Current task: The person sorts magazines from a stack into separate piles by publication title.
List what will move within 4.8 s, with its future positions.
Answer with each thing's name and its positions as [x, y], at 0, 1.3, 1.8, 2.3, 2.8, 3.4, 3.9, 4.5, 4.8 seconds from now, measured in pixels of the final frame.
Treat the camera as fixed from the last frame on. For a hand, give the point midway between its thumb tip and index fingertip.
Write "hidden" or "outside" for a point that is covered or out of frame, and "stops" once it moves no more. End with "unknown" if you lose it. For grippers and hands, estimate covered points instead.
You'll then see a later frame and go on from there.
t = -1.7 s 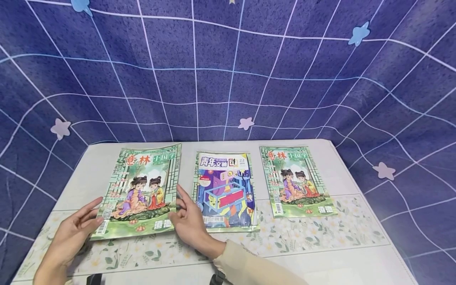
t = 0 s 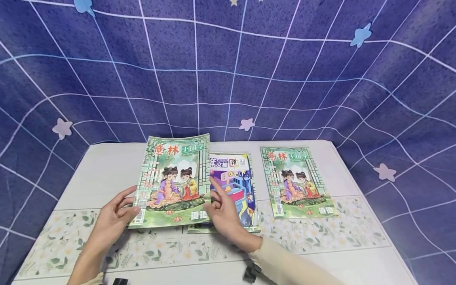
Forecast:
green magazine with two girls on the cover: [173, 180] [226, 173] [249, 172] [266, 174] [279, 177] [290, 178] [296, 179] [300, 180] [300, 180]
left hand: [133, 196] [191, 187] [214, 187] [233, 189] [247, 190] [260, 193] [268, 195] [274, 197] [277, 199]
right hand: [202, 191] [255, 187] [276, 187] [293, 189] [306, 189] [318, 190] [323, 189] [327, 189] [329, 190]

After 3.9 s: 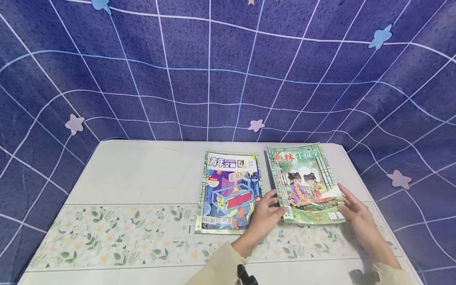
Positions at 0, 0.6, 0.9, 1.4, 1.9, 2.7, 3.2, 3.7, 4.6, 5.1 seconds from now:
left hand: [276, 198] [283, 200] [285, 202] [287, 205] [275, 207] [220, 193] [199, 190] [198, 192] [199, 195] [200, 195]
right hand: [333, 194] [337, 194] [339, 194] [338, 199] [339, 198] [318, 192] [301, 196] [282, 199] [260, 203] [258, 206]

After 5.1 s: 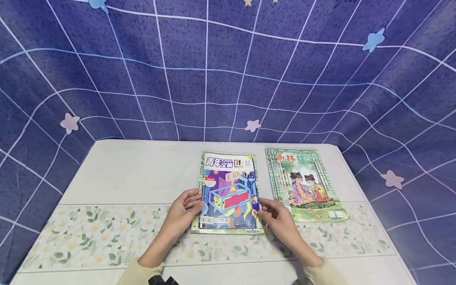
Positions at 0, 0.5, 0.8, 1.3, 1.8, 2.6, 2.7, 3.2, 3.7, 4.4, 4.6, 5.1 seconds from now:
purple illustrated magazine: [228, 190] [229, 190] [230, 190] [229, 190] [228, 188] [228, 189] [228, 189] [228, 189] [227, 188] [222, 184] [218, 183] [208, 179]
left hand: [196, 195] [201, 195] [202, 196] [200, 198] [197, 196] [197, 200] [198, 200] [200, 201] [197, 200] [190, 197] [186, 196] [174, 193]
right hand: [254, 205] [254, 207] [254, 206] [254, 205] [255, 202] [252, 205] [251, 206] [251, 205] [250, 204] [245, 199] [241, 198] [229, 196]

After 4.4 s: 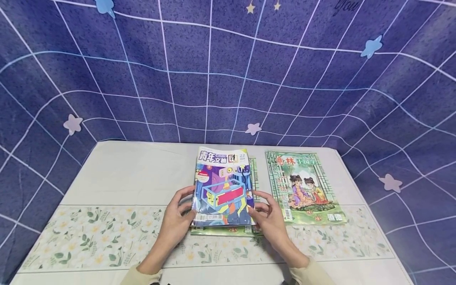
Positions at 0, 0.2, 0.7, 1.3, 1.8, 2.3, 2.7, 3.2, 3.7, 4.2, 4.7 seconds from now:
purple illustrated magazine: [223, 185] [219, 184] [208, 181] [194, 180] [180, 182] [172, 183] [166, 185] [159, 188] [152, 190] [148, 192] [148, 193]
left hand: [191, 198] [187, 198] [175, 194] [159, 191] [146, 193] [136, 195] [130, 196] [125, 198] [116, 199] [111, 201] [110, 198]
right hand: [245, 201] [241, 200] [229, 197] [213, 199] [199, 200] [190, 200] [183, 201] [177, 203] [168, 205] [163, 205] [164, 205]

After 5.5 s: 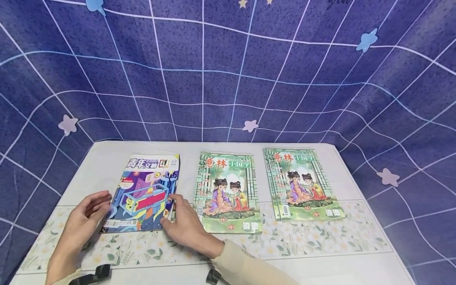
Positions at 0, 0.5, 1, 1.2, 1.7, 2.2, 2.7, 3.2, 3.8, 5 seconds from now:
left hand: [104, 198] [105, 197] [105, 195] [108, 192] [130, 189] [152, 192] [169, 195] [177, 197] [187, 201] [188, 200]
right hand: [161, 208] [163, 208] [170, 201] [173, 199] [187, 199] [198, 198] [213, 199] [229, 197] [241, 199] [251, 204]

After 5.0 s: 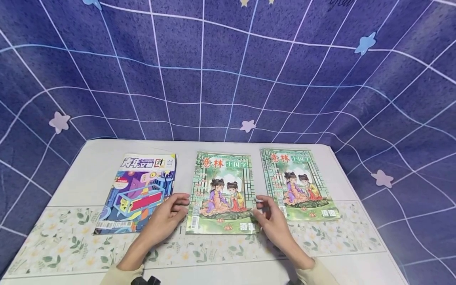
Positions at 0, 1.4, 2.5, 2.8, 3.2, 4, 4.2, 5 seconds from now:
green magazine with two girls on the cover: [223, 192] [223, 191] [225, 188] [227, 185] [228, 186] [241, 184] [246, 183] [261, 182]
left hand: [184, 201] [188, 202] [190, 201] [190, 199] [192, 201] [206, 199] [213, 199] [232, 198]
right hand: [249, 205] [248, 204] [251, 201] [255, 200] [256, 201] [269, 199] [274, 198] [291, 198]

